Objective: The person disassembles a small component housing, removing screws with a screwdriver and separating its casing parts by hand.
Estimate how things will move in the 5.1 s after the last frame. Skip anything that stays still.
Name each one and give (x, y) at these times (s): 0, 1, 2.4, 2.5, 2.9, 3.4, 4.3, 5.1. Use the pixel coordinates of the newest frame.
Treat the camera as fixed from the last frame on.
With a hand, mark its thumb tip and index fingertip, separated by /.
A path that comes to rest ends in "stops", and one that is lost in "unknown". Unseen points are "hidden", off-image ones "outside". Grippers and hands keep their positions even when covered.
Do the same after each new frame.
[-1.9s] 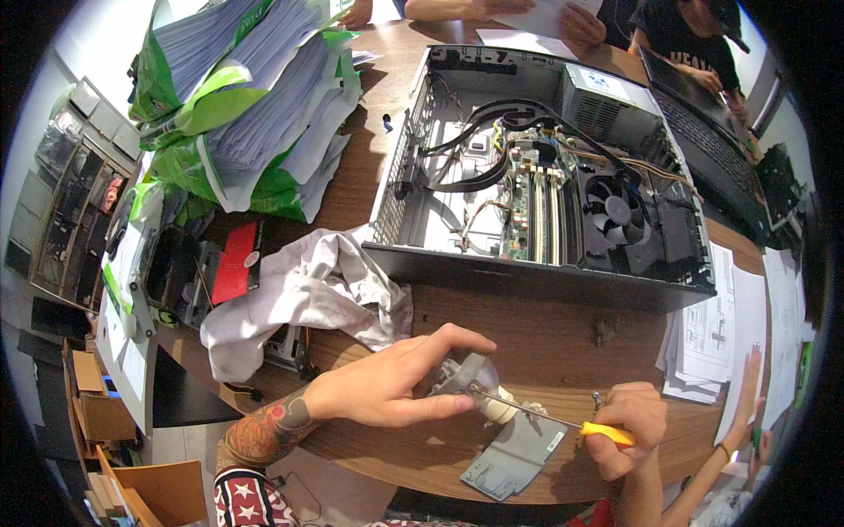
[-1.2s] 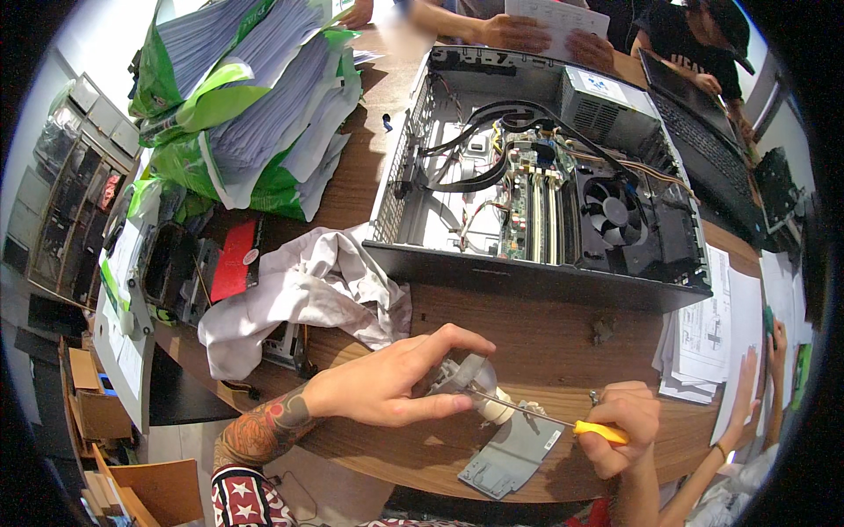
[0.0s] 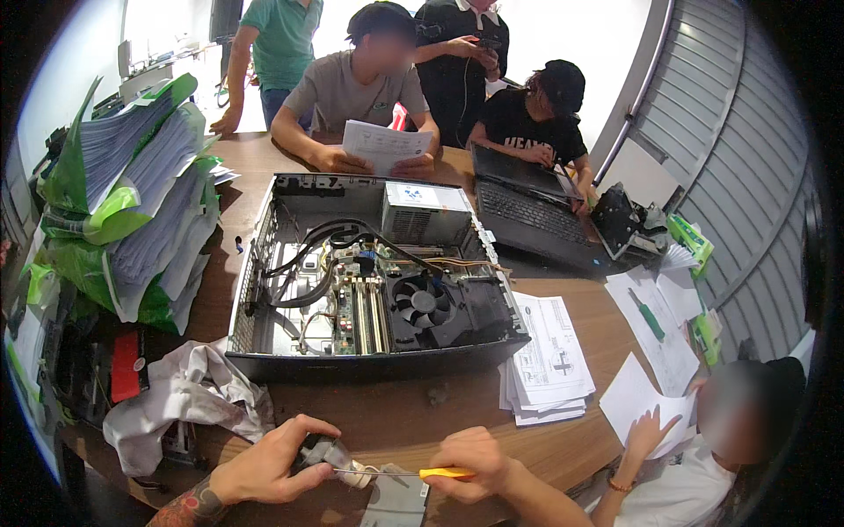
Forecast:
yellow and red screwdriver: (422, 473) (418, 479) (406, 479) (424, 480) (420, 479) (423, 479) (433, 480) (440, 461)
projector lamp assembly with gray housing: (328, 456) (325, 449) (310, 438) (320, 437) (317, 437) (319, 436) (318, 438) (326, 450)
left hand: (331, 473)/(331, 433) (318, 459)/(322, 425) (304, 448)/(307, 413) (317, 442)/(323, 411) (308, 438)/(316, 413) (313, 438)/(318, 408) (302, 417)/(330, 412) (335, 463)/(342, 437)
right hand: (427, 480)/(433, 472) (422, 485)/(432, 474) (409, 490)/(419, 477) (422, 488)/(432, 476) (419, 488)/(432, 476) (421, 490)/(435, 477) (434, 486)/(445, 478) (443, 464)/(450, 459)

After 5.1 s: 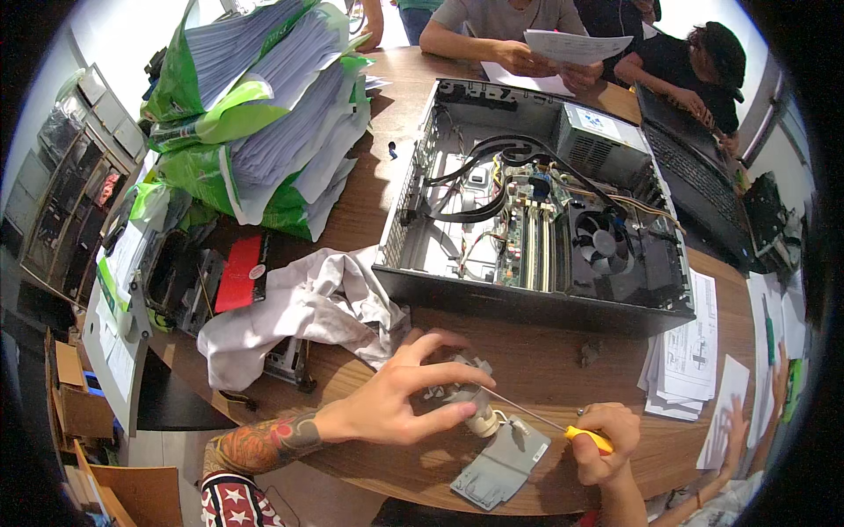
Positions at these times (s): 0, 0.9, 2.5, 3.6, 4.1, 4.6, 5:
yellow and red screwdriver: (570, 432) (576, 433) (576, 424) (637, 374) (627, 394) (624, 403) (616, 410)
projector lamp assembly with gray housing: (468, 398) (458, 409) (456, 411) (449, 403) (449, 403) (449, 403) (460, 397)
left hand: (467, 411)/(483, 383) (462, 403)/(475, 395) (435, 412)/(461, 386) (275, 515)/(285, 516) outside (396, 450)/(397, 376) (443, 433)/(479, 356)
right hand: (573, 437)/(579, 432) (572, 439)/(582, 433) (583, 446)/(593, 432) (633, 373)/(625, 377) (637, 394)/(636, 397) (630, 405)/(631, 405) (621, 410)/(620, 411)

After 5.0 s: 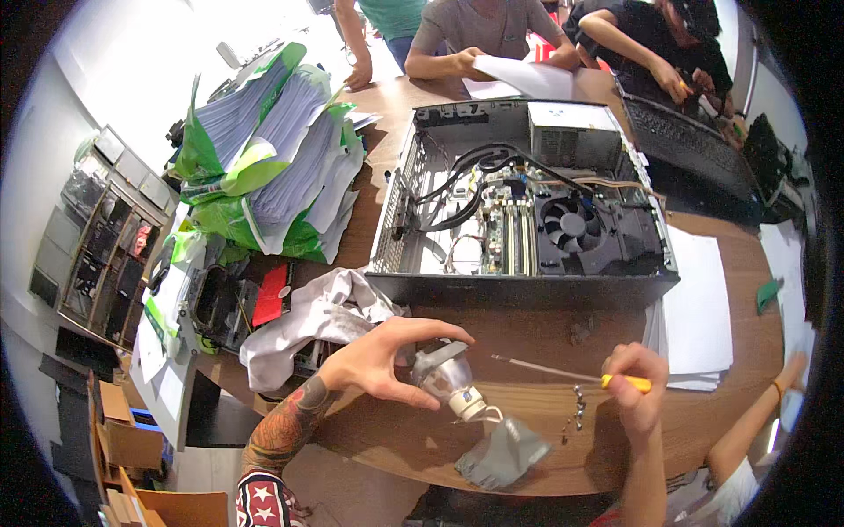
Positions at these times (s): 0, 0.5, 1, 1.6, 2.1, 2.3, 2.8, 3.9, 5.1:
yellow and red screwdriver: (605, 382) (585, 399) (582, 399) (585, 398) (584, 398) (585, 398) (586, 402) (588, 404) (589, 395)
projector lamp assembly with gray housing: (446, 375) (458, 383) (460, 382) (465, 380) (466, 380) (467, 379) (471, 376) stops
left hand: (435, 409)/(465, 341) (450, 407)/(486, 357) (457, 401)/(480, 360) (467, 399)/(482, 358) (467, 398)/(481, 359) (469, 399)/(480, 356) (476, 399)/(478, 354) (480, 398)/(477, 350) (482, 396)/(479, 347)
right hand: (609, 382)/(611, 384) (583, 409)/(594, 393) (581, 408)/(592, 391) (582, 409)/(595, 392) (581, 409)/(595, 392) (580, 407)/(594, 393) (581, 409)/(595, 396) (583, 411)/(597, 397) (592, 397)/(606, 386)

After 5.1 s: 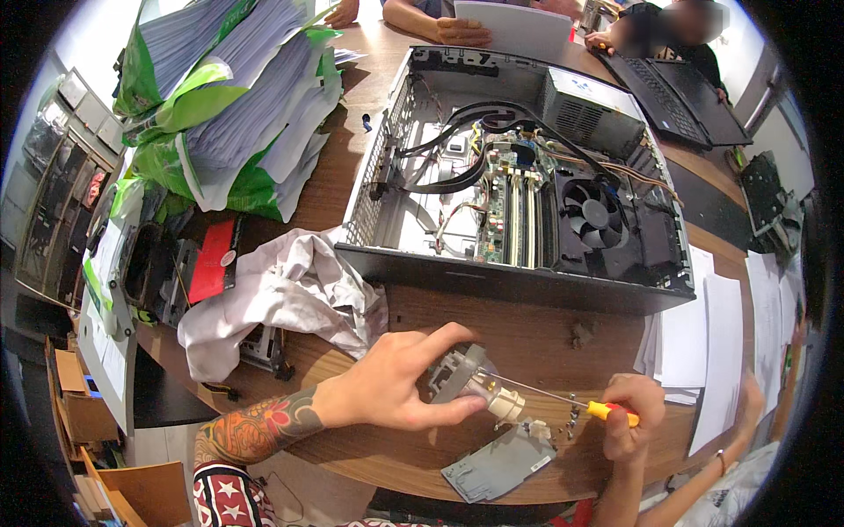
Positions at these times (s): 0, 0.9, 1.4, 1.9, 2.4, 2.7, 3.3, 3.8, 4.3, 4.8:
yellow and red screwdriver: (591, 408) (593, 401) (575, 402) (580, 401) (570, 400) (576, 395) (570, 407) (565, 405) (577, 404) (582, 394)
projector lamp assembly with gray housing: (467, 379) (469, 373) (456, 374) (457, 374) (455, 374) (455, 373) (457, 373) (451, 373) (461, 375) (465, 373)
left hand: (477, 407)/(474, 345) (475, 403)/(474, 341) (463, 401)/(464, 341) (465, 400)/(464, 340) (464, 400)/(460, 340) (463, 399)/(462, 338) (463, 399)/(462, 339) (461, 395)/(458, 337) (470, 401)/(468, 341) (476, 400)/(471, 341)
right hand: (597, 413)/(607, 399) (625, 412)/(622, 388) (594, 423)/(607, 386) (607, 407)/(597, 407) (589, 399)/(592, 405) (579, 410)/(594, 397) (578, 420)/(593, 396) (576, 418)/(580, 411) (590, 416)/(588, 411) (590, 408)/(607, 390)

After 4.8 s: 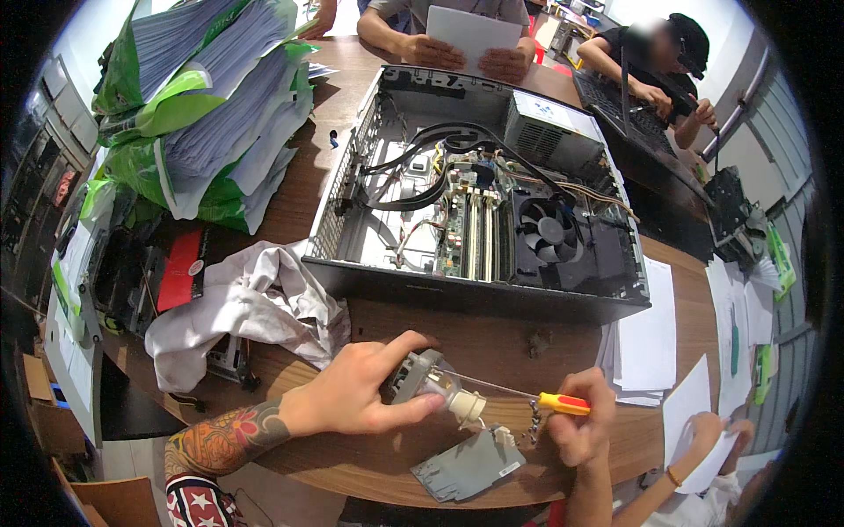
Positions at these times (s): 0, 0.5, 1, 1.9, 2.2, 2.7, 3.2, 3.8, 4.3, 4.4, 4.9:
right hand: (551, 412)/(567, 395) (542, 417)/(555, 412) (559, 418)/(558, 416) (570, 427)/(564, 407) (571, 415)/(565, 411) (577, 419)/(573, 409) (580, 424)/(581, 392) (563, 423)/(577, 398) (568, 419)/(570, 407) (569, 423)/(570, 412) (536, 412)/(554, 405)

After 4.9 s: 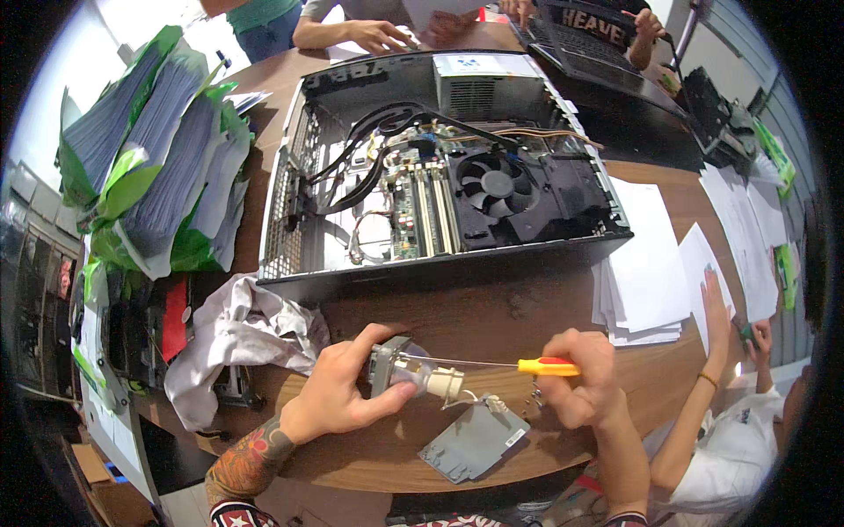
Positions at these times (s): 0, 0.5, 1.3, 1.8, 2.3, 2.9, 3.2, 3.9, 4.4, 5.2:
yellow and red screwdriver: (522, 366) (508, 368) (570, 310) (563, 315) (548, 321) (554, 353) (526, 354) (519, 318) (538, 301) (552, 281)
projector lamp assembly with gray housing: (402, 369) (393, 362) (392, 356) (388, 366) (408, 382) (396, 376) (391, 359) (360, 348) (364, 357) (368, 355)
small dark metal clip: hidden hidden hidden hidden hidden (496, 308) (500, 291) hidden hidden hidden
left hand: (411, 391)/(402, 334) (399, 379)/(393, 327) (387, 371)/(377, 308) (389, 404)/(375, 309) (409, 423)/(391, 340) (390, 416)/(388, 332) (349, 355)/(391, 310) (316, 322)/(370, 303) (320, 327)/(389, 318) (351, 338)/(391, 315)
right hand: (530, 379)/(549, 366) (516, 388)/(534, 378) (576, 326)/(576, 309) (532, 303)/(562, 299) (531, 315)/(545, 294) (506, 329)/(512, 310) (511, 316)/(515, 300) (534, 310)/(549, 298) (553, 313)/(567, 284) (569, 305)/(590, 271)

